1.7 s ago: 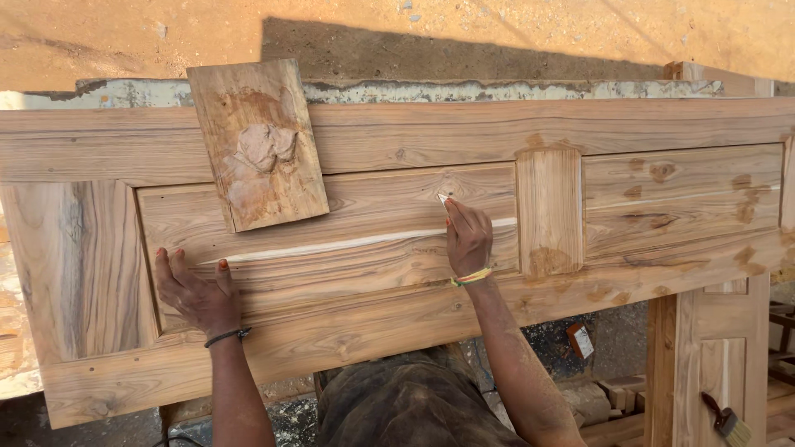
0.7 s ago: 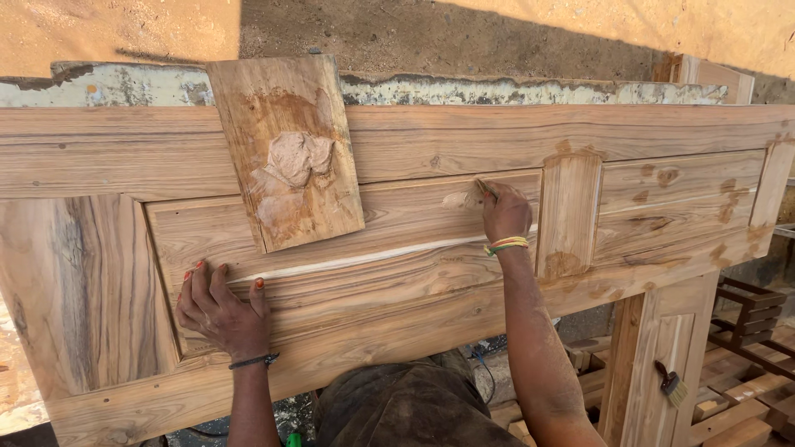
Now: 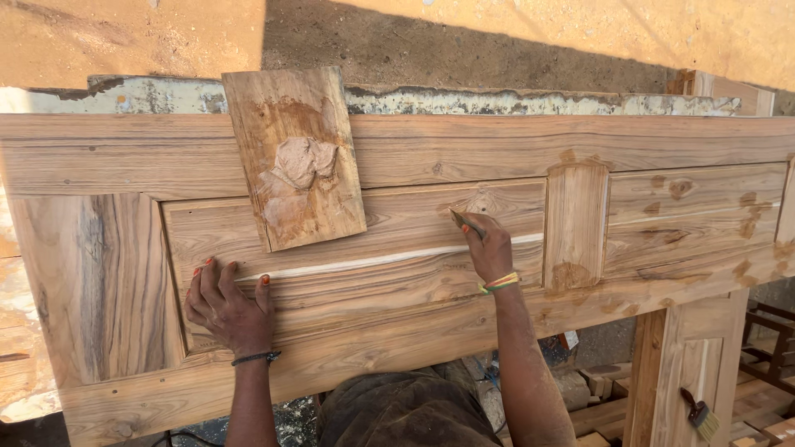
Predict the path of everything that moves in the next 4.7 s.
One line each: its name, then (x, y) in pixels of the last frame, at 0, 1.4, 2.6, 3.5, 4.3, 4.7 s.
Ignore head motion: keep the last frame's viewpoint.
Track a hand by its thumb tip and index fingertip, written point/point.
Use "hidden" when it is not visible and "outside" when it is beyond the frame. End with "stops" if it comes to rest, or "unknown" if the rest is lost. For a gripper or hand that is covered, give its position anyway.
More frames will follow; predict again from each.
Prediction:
small white putty scraper: (463, 222) (517, 189) (495, 197) (479, 198) (504, 218) (540, 190)
right hand: (466, 224)/(466, 211) (514, 190)/(519, 179) (502, 212)/(489, 190) (491, 212)/(478, 193) (510, 231)/(501, 204) (539, 198)/(539, 190)

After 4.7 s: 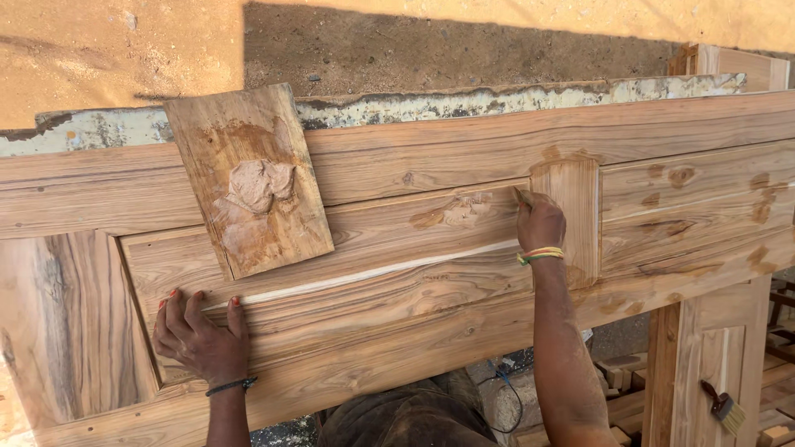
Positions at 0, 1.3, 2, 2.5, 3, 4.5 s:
small white putty scraper: (520, 197) (440, 237) (437, 217) (509, 215) (477, 240) (502, 208)
left hand: (232, 296)/(199, 297) (223, 301)/(185, 304) (229, 300)/(192, 302) (222, 299)/(191, 303) (220, 311)/(192, 317) (213, 305)/(185, 311)
right hand: (519, 206)/(520, 198) (444, 238)/(446, 226) (438, 226)/(441, 216) (509, 221)/(509, 207) (477, 253)/(478, 230) (506, 217)/(498, 206)

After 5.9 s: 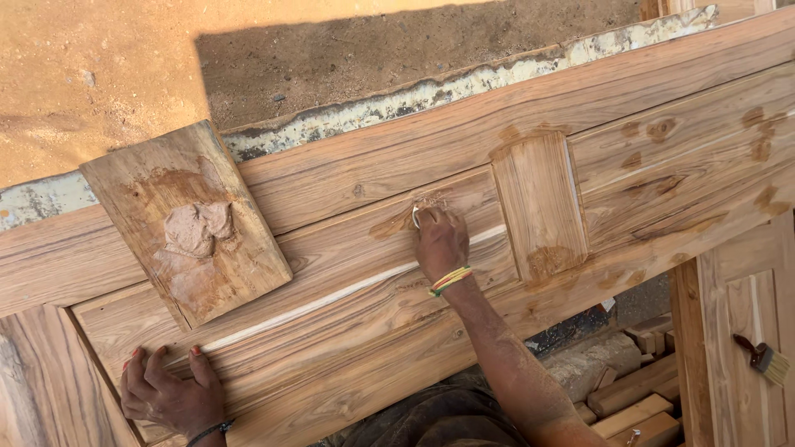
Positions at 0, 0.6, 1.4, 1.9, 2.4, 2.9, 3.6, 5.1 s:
small white putty scraper: (416, 216) (488, 196) (459, 208) (490, 184) (424, 210) (398, 304) (441, 281) (481, 261)
right hand: (418, 226)/(420, 216) (487, 208)/(489, 194) (459, 217)/(463, 203) (491, 192)/(489, 186) (417, 220)/(423, 210) (400, 308)/(395, 291) (449, 294)/(438, 279) (496, 267)/(475, 261)

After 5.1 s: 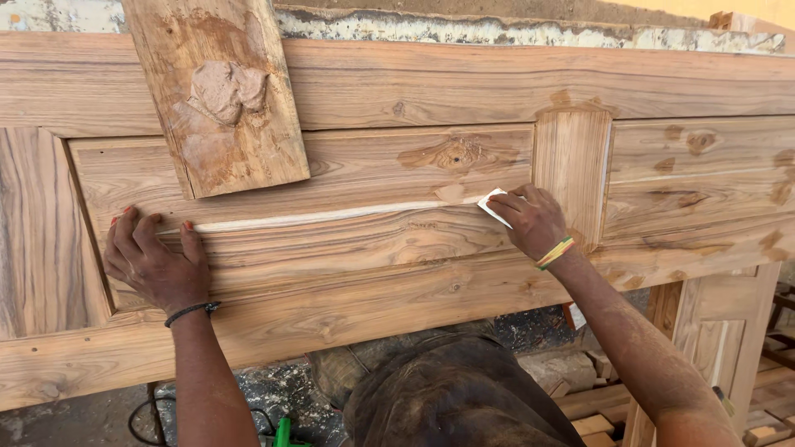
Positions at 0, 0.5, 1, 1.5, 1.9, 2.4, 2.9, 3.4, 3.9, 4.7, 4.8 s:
small white putty scraper: (494, 205) (446, 204) (473, 199) (476, 219) (452, 224) (506, 225) (466, 249) (483, 212) (494, 239) (489, 225) (473, 222)
left hand: (184, 224)/(161, 226) (189, 236)/(173, 233) (201, 240)/(180, 236) (197, 228)/(175, 228) (182, 234)/(163, 231) (178, 236)/(157, 231) (181, 230)/(159, 225) (185, 229)/(158, 230) (182, 236)/(155, 235) (183, 221)/(150, 219) (179, 222)/(147, 221)
right hand: (508, 215)/(489, 203) (458, 203)/(441, 202) (490, 198)/(471, 196) (487, 218)/(470, 212) (465, 229)/(449, 219) (510, 237)/(502, 216) (463, 260)/(462, 237) (483, 224)/(485, 205) (495, 245)/(490, 229) (487, 238)/(494, 221) (469, 235)/(475, 219)

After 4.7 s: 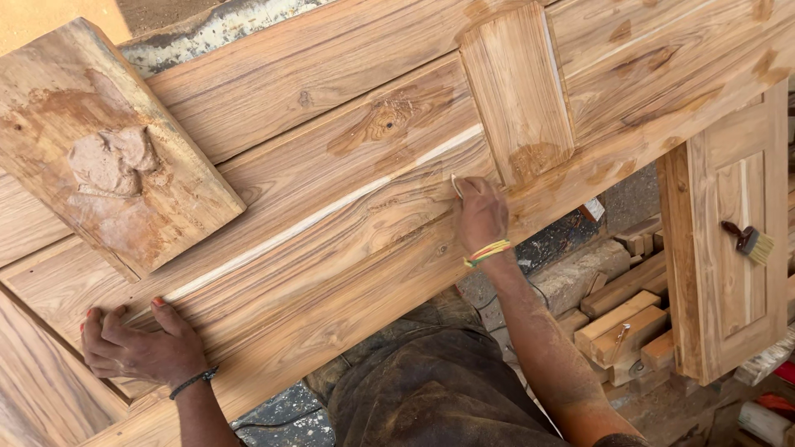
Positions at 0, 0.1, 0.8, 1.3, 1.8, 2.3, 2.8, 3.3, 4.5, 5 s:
small white putty scraper: (456, 186) (439, 190) (450, 204) (477, 185) (405, 232) (438, 197) (474, 182) (408, 208) (148, 264) (91, 244)
left hand: (157, 303)/(128, 313) (154, 306)/(125, 316) (155, 311)/(129, 324) (157, 320)/(129, 337) (148, 321)/(116, 338) (156, 315)/(125, 335) (155, 310)/(121, 329) (150, 321)/(115, 340) (159, 322)/(120, 313) (148, 323)/(112, 314)
right hand: (459, 200)/(460, 181) (440, 204)/(440, 186) (456, 217)/(446, 196) (474, 202)/(476, 184) (408, 238)/(405, 223) (444, 204)/(436, 187) (471, 186)/(468, 171) (411, 220)/(407, 202) (163, 265)/(128, 258) (112, 246)/(87, 242)

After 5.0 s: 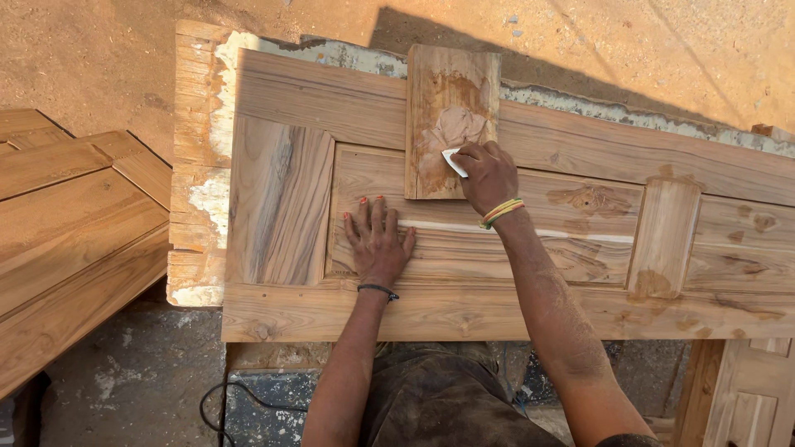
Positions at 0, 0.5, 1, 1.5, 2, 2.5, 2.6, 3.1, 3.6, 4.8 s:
small white putty scraper: (455, 161) (544, 250) (602, 255) (601, 268) (580, 248) (561, 261) (591, 256) (587, 270) (614, 250) (602, 252)
right hand: (465, 168)/(455, 159) (548, 259)/(547, 245) (601, 263)/(610, 250) (596, 269)/(597, 260) (573, 258)/(580, 245) (559, 265)/(560, 257) (588, 259)/(590, 252) (578, 279)/(593, 261) (611, 255)/(612, 250) (600, 258)/(601, 256)

